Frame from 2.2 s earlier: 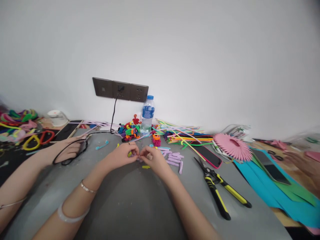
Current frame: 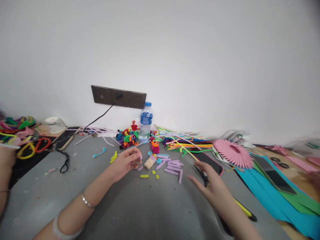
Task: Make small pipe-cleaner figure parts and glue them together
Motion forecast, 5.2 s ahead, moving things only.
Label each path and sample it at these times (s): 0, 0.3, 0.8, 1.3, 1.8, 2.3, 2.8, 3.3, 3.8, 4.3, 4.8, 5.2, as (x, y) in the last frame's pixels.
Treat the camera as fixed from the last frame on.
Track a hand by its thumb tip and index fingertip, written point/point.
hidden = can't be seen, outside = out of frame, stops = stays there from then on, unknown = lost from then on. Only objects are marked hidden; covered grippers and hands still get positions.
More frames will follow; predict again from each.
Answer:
black and yellow shears: (205, 180) (214, 190) (191, 177) (157, 161) (158, 162) (158, 163) (158, 163) (170, 155) (210, 186) (204, 183) stops
small lilac pipe-cleaner piece: (141, 158) (141, 157) (143, 159) (141, 157) (140, 159) (139, 160) (139, 159) (136, 150) stops
left hand: (141, 154)/(139, 157) (141, 153)/(139, 157) (142, 155)/(140, 159) (140, 157)/(139, 159) (140, 158)/(140, 160) (141, 158)/(137, 162) (142, 156)/(137, 163) (137, 148)/(135, 151) (138, 150)/(136, 151) (139, 152)/(136, 152) (137, 149)/(133, 151) (137, 149)/(135, 150)
right hand: (190, 175)/(192, 164) (216, 203)/(224, 189) (192, 185)/(192, 171) (163, 165)/(158, 154) (165, 166)/(159, 154) (166, 163)/(161, 155) (167, 163)/(162, 157) (170, 161)/(171, 150) (209, 193)/(210, 182) (197, 181)/(208, 175) (164, 208)/(141, 192) (149, 146)/(145, 142)

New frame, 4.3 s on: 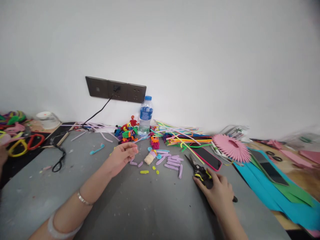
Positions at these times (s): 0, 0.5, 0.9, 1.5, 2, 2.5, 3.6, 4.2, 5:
small lilac pipe-cleaner piece: (136, 149) (134, 146) (135, 147) (142, 152) (142, 151) (138, 147) (135, 146) (142, 150) (140, 150)
small lilac pipe-cleaner piece: (140, 164) (140, 164) (140, 164) (140, 164) (140, 164) hidden (140, 164) (144, 151) (144, 152)
left hand: (139, 149)/(135, 148) (136, 146)/(132, 147) (137, 145)/(134, 146) (144, 153)/(140, 153) (142, 152)/(141, 154) (137, 149)/(136, 150) (137, 147)/(132, 146) (144, 153)/(140, 152) (142, 151)/(141, 151)
right hand: (196, 176)/(207, 170) (169, 208)/(143, 192) (149, 142)/(145, 138) (143, 152)/(143, 153) (145, 150)/(144, 152) (134, 165)/(133, 163) (141, 164)/(140, 165) (144, 151)/(145, 152) (144, 151)/(145, 153)

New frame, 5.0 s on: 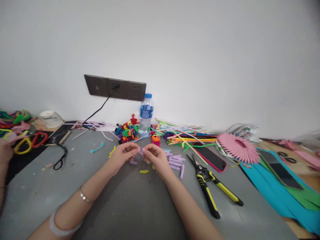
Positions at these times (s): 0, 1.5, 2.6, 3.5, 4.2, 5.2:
pink hot glue gun: hidden (66, 150) (76, 139) (132, 117) (157, 150) (151, 155)
small lilac pipe-cleaner piece: (139, 149) (134, 144) (126, 140) hidden (133, 139) (134, 141)
small lilac pipe-cleaner piece: (142, 151) (141, 153) (140, 168) stops
left hand: (141, 150)/(140, 150) (136, 145)/(134, 146) (129, 139)/(127, 141) (129, 136)/(129, 134) (132, 140)/(131, 141) (130, 140)/(131, 141)
right hand: (143, 150)/(144, 152) (139, 156)/(140, 150) (32, 152)/(37, 144) (119, 132)/(125, 129) (152, 158)/(150, 157) (146, 162)/(139, 162)

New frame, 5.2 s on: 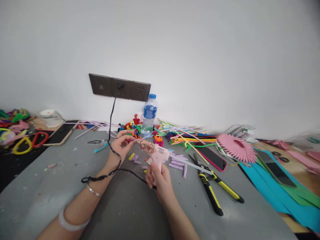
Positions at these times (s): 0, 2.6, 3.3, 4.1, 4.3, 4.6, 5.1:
pink hot glue gun: (158, 154) (71, 137) (85, 148) stops
small lilac pipe-cleaner piece: (138, 141) (144, 150) (140, 145) (143, 147) stops
small lilac pipe-cleaner piece: (145, 167) hidden hidden (151, 145) (146, 147) stops
left hand: (134, 140)/(135, 140) (144, 149)/(142, 150) (140, 146)/(139, 147) (141, 147)/(140, 149) (142, 149)/(141, 150) stops
right hand: (153, 161)/(145, 161) (74, 148)/(82, 134) (129, 161)/(129, 161) (152, 146)/(152, 149) (147, 145)/(148, 148) (148, 147)/(148, 149) (146, 149)/(146, 151)

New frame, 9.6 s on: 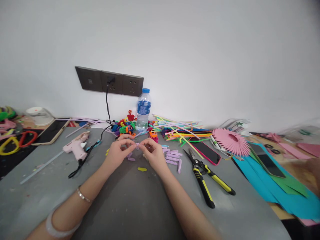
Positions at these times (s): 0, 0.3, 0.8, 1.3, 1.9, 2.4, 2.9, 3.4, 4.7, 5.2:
small lilac pipe-cleaner piece: (137, 145) (137, 144) (137, 145) (137, 145) (137, 145) (137, 145) (138, 145) (137, 145) (131, 137) (131, 137)
small lilac pipe-cleaner piece: (138, 145) (139, 144) (139, 145) (139, 145) (139, 146) (139, 146) (139, 145) (138, 145) (133, 139) (133, 138)
left hand: (135, 145)/(135, 148) (136, 145)/(135, 147) (135, 145)/(135, 147) (135, 145)/(135, 148) (136, 146)/(135, 148) (135, 146)/(135, 148) (136, 145)/(135, 147) (135, 145)/(135, 148) (130, 137)/(130, 140) (130, 136)/(129, 137)
right hand: (139, 145)/(140, 148) (140, 144)/(141, 148) (140, 144)/(140, 147) (139, 145)/(140, 148) (139, 145)/(141, 149) (140, 145)/(141, 148) (140, 144)/(141, 148) (139, 145)/(140, 148) (71, 152)/(74, 142) unknown

